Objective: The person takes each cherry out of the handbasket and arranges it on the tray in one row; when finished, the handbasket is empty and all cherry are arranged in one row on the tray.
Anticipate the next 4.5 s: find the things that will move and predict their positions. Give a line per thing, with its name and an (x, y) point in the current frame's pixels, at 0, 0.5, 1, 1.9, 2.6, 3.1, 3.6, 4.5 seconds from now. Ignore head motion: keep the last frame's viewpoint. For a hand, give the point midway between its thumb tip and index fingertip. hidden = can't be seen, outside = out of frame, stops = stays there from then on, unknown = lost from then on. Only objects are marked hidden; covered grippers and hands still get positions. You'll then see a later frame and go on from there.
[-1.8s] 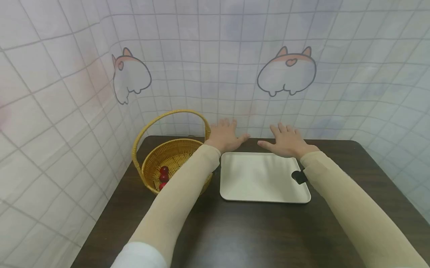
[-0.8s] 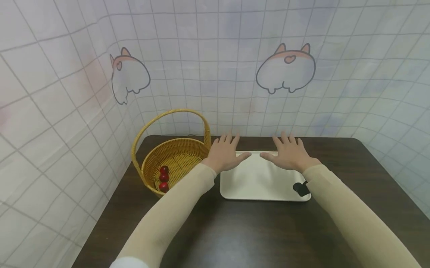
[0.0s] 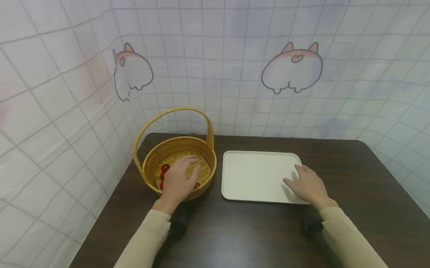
red cherry: (198, 185) (198, 185) (198, 185) (198, 185) hidden hidden hidden (202, 167)
left hand: (200, 162) (144, 168) (151, 171) stops
right hand: (286, 171) (294, 176) (272, 169) (196, 168) (191, 185) (191, 188) (188, 187) (201, 166)

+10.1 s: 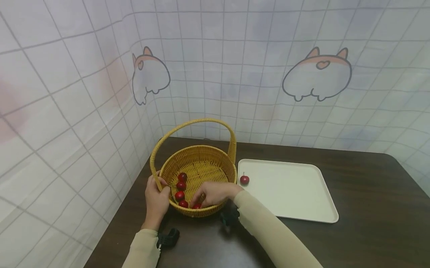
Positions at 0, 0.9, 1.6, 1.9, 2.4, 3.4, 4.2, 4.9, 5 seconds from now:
red cherry: (198, 206) (197, 192) (223, 174) (246, 170) (256, 174) (255, 180) stops
right hand: (197, 205) (195, 192) (217, 173) (239, 168) (250, 173) (253, 178) (257, 175) (228, 173) (223, 173)

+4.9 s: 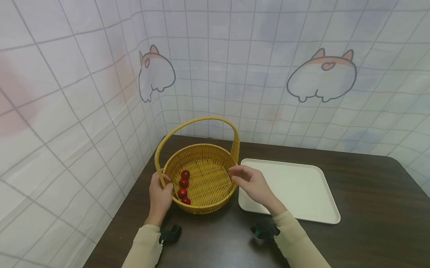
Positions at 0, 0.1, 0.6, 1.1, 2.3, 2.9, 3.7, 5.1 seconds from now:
red cherry: (186, 201) (186, 201) (186, 201) (186, 201) (192, 201) (212, 182) (250, 176) (272, 181)
right hand: (231, 172) (226, 172) (202, 180) (190, 193) (191, 200) (210, 180) (245, 176) (268, 179)

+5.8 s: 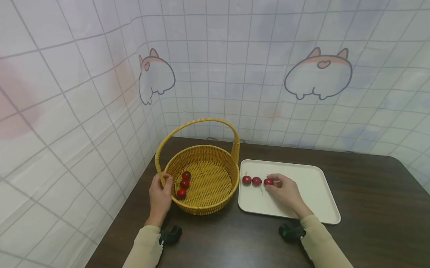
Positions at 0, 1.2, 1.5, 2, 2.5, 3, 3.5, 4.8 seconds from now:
red cherry: (181, 194) (181, 194) (181, 194) (181, 194) (181, 194) (181, 194) (182, 194) (190, 196)
right hand: (265, 180) (274, 172) (266, 168) (231, 160) (201, 173) (181, 185) (181, 193) (188, 195)

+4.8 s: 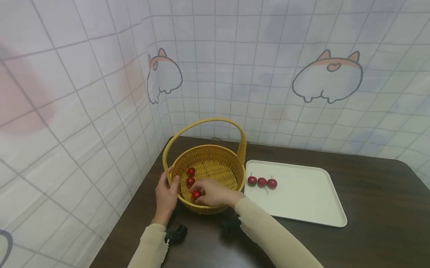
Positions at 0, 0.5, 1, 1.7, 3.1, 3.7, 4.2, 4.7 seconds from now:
red cherry: (196, 195) (214, 185) (237, 177) (269, 178) (283, 184) stops
right hand: (194, 194) (211, 186) (233, 177) (264, 176) (279, 182) (278, 181) (279, 180) (280, 172)

